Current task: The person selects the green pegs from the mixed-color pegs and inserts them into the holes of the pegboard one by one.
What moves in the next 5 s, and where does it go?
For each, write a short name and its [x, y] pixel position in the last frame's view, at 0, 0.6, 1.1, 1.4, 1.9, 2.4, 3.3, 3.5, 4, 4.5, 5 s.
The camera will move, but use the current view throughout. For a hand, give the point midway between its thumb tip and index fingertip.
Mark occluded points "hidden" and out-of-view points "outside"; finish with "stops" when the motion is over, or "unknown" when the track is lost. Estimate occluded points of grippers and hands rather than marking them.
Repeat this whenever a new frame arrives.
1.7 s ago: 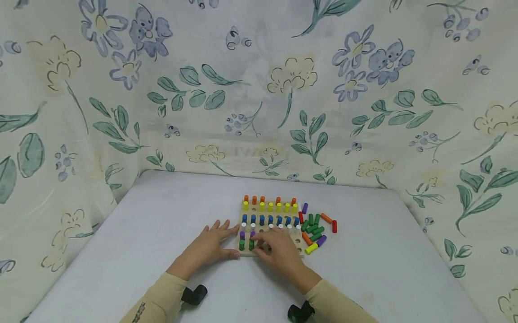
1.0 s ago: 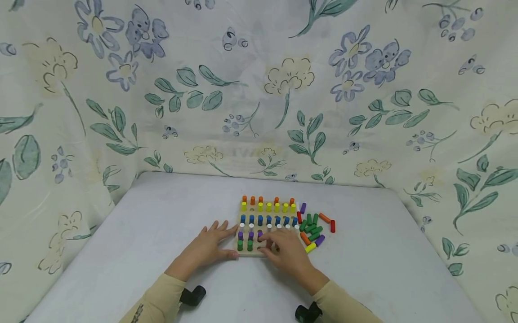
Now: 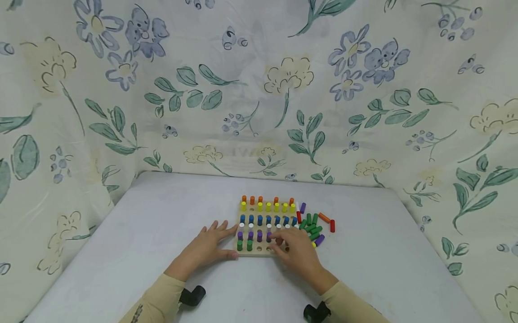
right hand: [257, 240] [263, 240] [269, 238] [273, 237] [279, 236] [285, 233] [297, 228] [300, 226] stops

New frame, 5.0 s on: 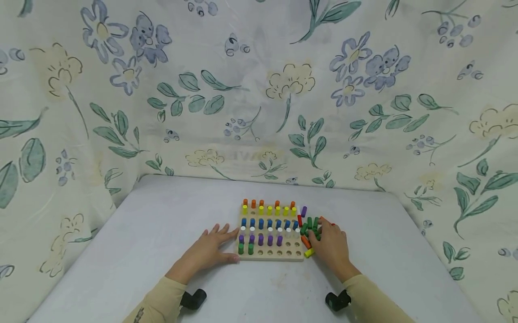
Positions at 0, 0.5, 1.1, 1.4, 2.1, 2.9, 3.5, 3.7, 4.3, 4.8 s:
green peg: [318, 232] [320, 231] [321, 230] [321, 229] [320, 229] [319, 230] [317, 231] [316, 231] [310, 233] [307, 234]
right hand: [300, 227] [302, 225] [305, 223] [306, 225] [300, 229] [301, 229] [298, 230] [297, 230] [292, 233] [289, 235]

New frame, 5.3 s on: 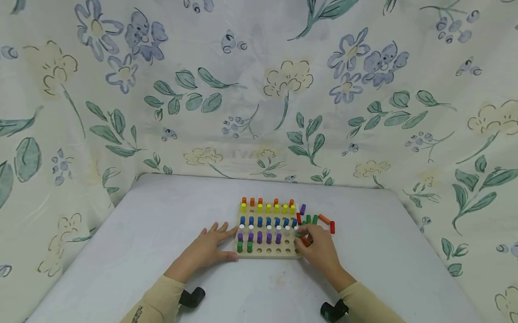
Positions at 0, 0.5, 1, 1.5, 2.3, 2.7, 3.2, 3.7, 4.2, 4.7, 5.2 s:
green peg: [300, 235] [294, 237] [289, 239] [282, 240] [273, 242] [266, 243] [261, 246] stops
right hand: [282, 235] [277, 237] [272, 239] [266, 240] [255, 241] [250, 242] [246, 243] [247, 243] [254, 243] [261, 243] [269, 244]

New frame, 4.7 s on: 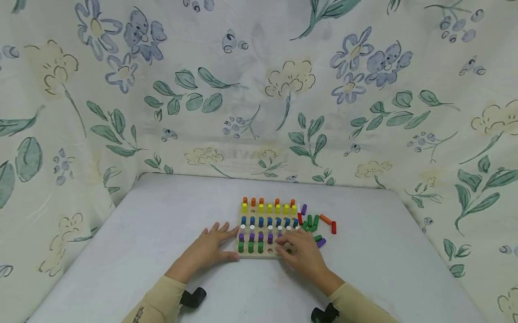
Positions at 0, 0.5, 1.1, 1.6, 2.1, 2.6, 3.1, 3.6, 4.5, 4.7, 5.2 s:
right hand: [262, 244] [270, 245] [279, 241] [287, 238] [296, 235] [299, 235] [297, 235] [294, 234] [300, 233] [300, 233] [296, 235]

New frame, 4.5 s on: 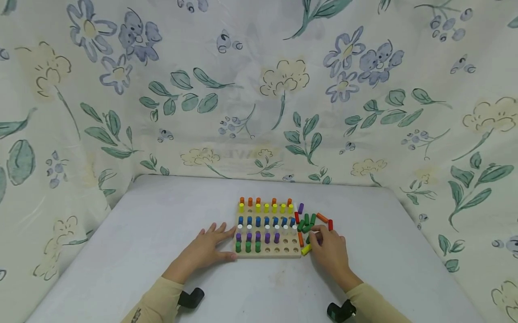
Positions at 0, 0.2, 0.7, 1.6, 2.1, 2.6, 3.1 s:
right hand: [297, 231] [297, 232] [293, 234] [294, 235] [292, 233] [288, 235] [284, 237]

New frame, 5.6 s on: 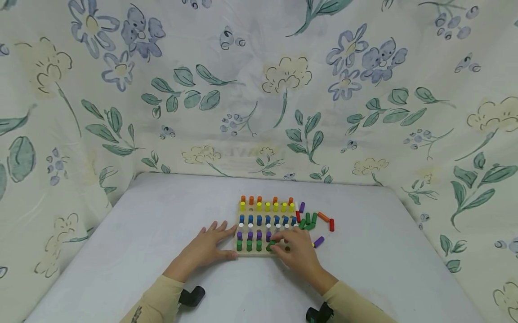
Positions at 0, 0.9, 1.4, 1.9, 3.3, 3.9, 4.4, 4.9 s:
right hand: [258, 242] [257, 242] [264, 239] [271, 236] [295, 224] stops

